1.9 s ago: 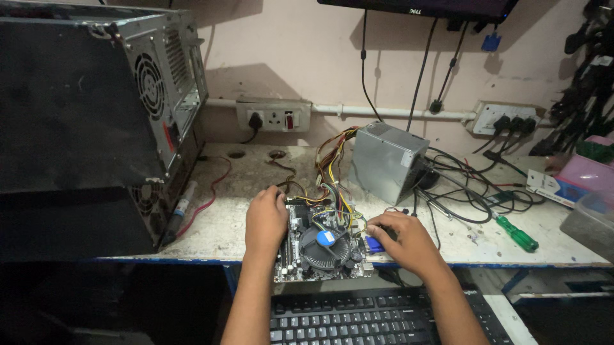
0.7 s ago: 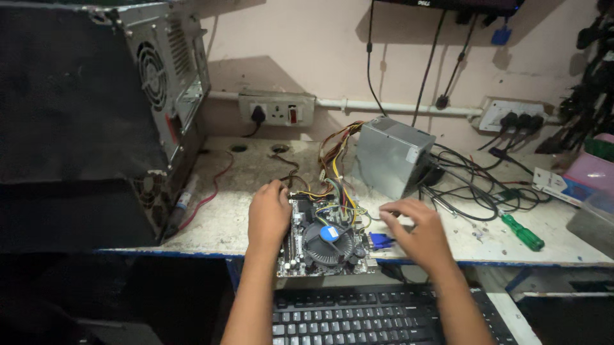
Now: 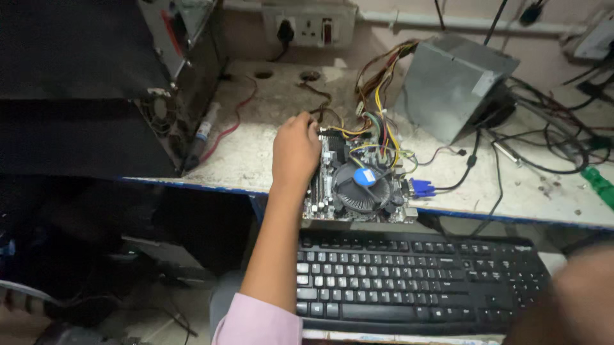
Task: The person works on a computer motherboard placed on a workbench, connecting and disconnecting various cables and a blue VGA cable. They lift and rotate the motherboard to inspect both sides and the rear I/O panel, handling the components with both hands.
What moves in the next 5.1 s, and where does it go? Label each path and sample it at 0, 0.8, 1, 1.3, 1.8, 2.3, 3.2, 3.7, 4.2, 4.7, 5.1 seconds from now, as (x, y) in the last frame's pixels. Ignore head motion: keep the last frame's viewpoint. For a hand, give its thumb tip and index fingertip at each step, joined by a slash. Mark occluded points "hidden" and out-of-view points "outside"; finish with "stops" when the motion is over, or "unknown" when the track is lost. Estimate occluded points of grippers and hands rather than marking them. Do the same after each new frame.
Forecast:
motherboard with CPU fan: (359, 180) (346, 186) (345, 184) (352, 188) (349, 186) (350, 184) (350, 184) (349, 184) (297, 186) (307, 182) (315, 180)
left hand: (313, 125)/(310, 124) (307, 130)/(304, 129) (306, 131)/(300, 125) (312, 127)/(310, 125) (310, 127)/(308, 123) (310, 125)/(308, 123) (311, 125)/(308, 124) (310, 126)/(307, 124) (272, 131)/(268, 125) unknown
right hand: (478, 174)/(501, 160) (461, 177)/(486, 165) (461, 194)/(486, 184) (472, 187)/(498, 177) (422, 165)/(428, 158) (417, 167)/(417, 163) (412, 159)/(414, 163) (422, 156)/(417, 148) (369, 159)/(367, 151) (164, 195)/(159, 185) (181, 171)/(174, 161)

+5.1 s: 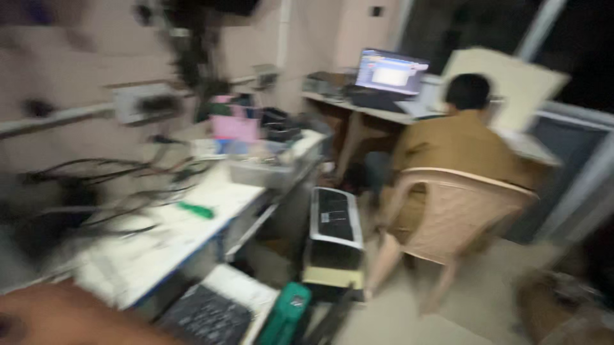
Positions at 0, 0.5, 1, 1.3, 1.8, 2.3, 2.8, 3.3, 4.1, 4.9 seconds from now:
motherboard with CPU fan: (240, 265) (248, 259) (255, 255) stops
left hand: (48, 317)/(42, 315) (195, 217)/(192, 214) (204, 213)/(203, 211) stops
right hand: (93, 299)/(84, 290) (298, 225)/(295, 214) (301, 226)/(301, 217) stops

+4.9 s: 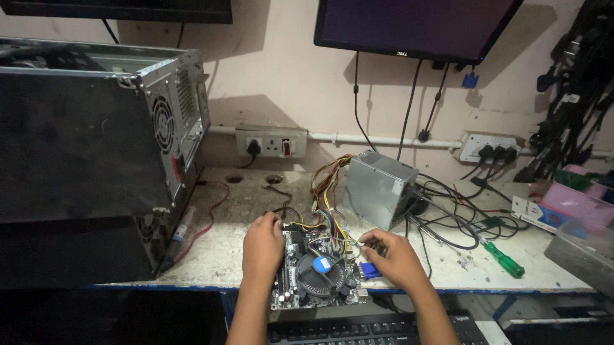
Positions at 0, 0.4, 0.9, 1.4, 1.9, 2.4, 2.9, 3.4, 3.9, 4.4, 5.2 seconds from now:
black mains power cord: (455, 218) (455, 218) (424, 199) (450, 225) (455, 266) stops
right hand: (363, 251)/(363, 243) (386, 224)/(388, 216) (412, 194)/(413, 177) (428, 213)/(413, 177) (361, 217)/(362, 202) (352, 247)/(353, 246) (357, 239)/(355, 240) (356, 240)/(356, 242) (354, 243)/(356, 244) (358, 238)/(358, 242) (361, 245)/(358, 236)

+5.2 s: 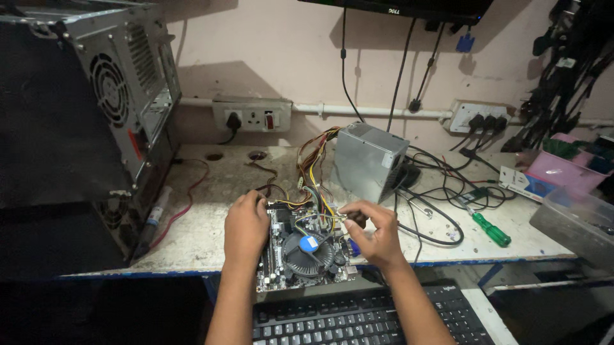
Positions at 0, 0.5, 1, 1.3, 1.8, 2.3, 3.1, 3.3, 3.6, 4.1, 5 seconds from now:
VGA cable with blue plug: (355, 247) (356, 246) (357, 246) (360, 244) (363, 239) (361, 241) (360, 242) (361, 241) (361, 243) (362, 246) (366, 241)
left hand: (263, 201)/(261, 199) (260, 193)/(259, 193) (280, 205)/(267, 196) (279, 205)/(273, 199) (280, 208)/(278, 205) (282, 202)/(277, 199) (330, 256)/(329, 227) (323, 249)/(327, 228) (322, 249)/(327, 232) (323, 250)/(328, 231) (298, 201)/(303, 199)
right hand: (348, 222)/(344, 213) (308, 300)/(311, 236) (358, 251)/(362, 227) (368, 258)/(361, 237) (378, 246)/(376, 238) (376, 246)/(375, 238) (373, 247)/(373, 240) (373, 247)/(373, 239) (373, 249)/(371, 240) (375, 251)/(373, 243) (363, 224)/(365, 220)

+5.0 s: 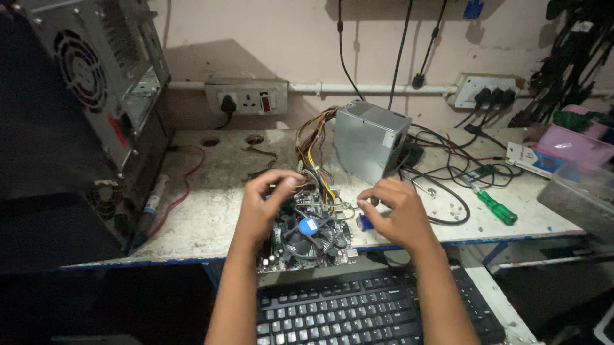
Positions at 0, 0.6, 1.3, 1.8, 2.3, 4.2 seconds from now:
motherboard with CPU fan: (305, 232) (300, 230) (308, 225) (310, 226) (310, 228) (318, 239)
left hand: (294, 184)/(300, 181) (232, 165)/(262, 169) (224, 163)/(259, 172) (227, 162)/(259, 174) (235, 164)/(261, 176) (265, 179)/(271, 185)
right hand: (362, 204)/(364, 200) (311, 273)/(311, 198) (328, 254)/(316, 202) (329, 247)/(315, 201) (327, 240)/(318, 200) outside

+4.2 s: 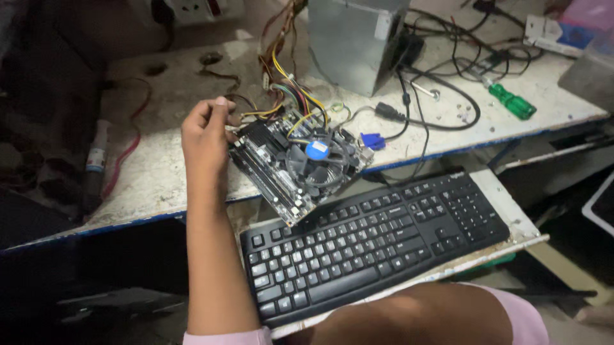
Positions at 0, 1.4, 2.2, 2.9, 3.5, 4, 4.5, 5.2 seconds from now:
motherboard with CPU fan: (301, 165) (299, 161) (294, 159) (288, 160) (290, 161) (284, 162) (291, 162) (293, 162)
yellow and black CPU power cable: (279, 67) (279, 67) (277, 61) (289, 53) (303, 59) (288, 37) stops
multicoloured ATX power cable bundle: (289, 92) (289, 92) (289, 92) (289, 92) (289, 92) (276, 80) (279, 84) (283, 80)
left hand: (222, 101)/(233, 108) (257, 100)/(249, 99) (310, 130)/(305, 121) (309, 130)/(301, 126) (254, 107)/(257, 80) (273, 119)/(278, 116) (293, 131)/(285, 126) (294, 130)/(287, 127)
right hand: outside (335, 102)/(336, 118) (320, 117)/(322, 109) (321, 111)/(322, 107) (372, 76)/(385, 44) (294, 103)/(303, 88) (297, 106)/(293, 87) (302, 98)/(296, 81)

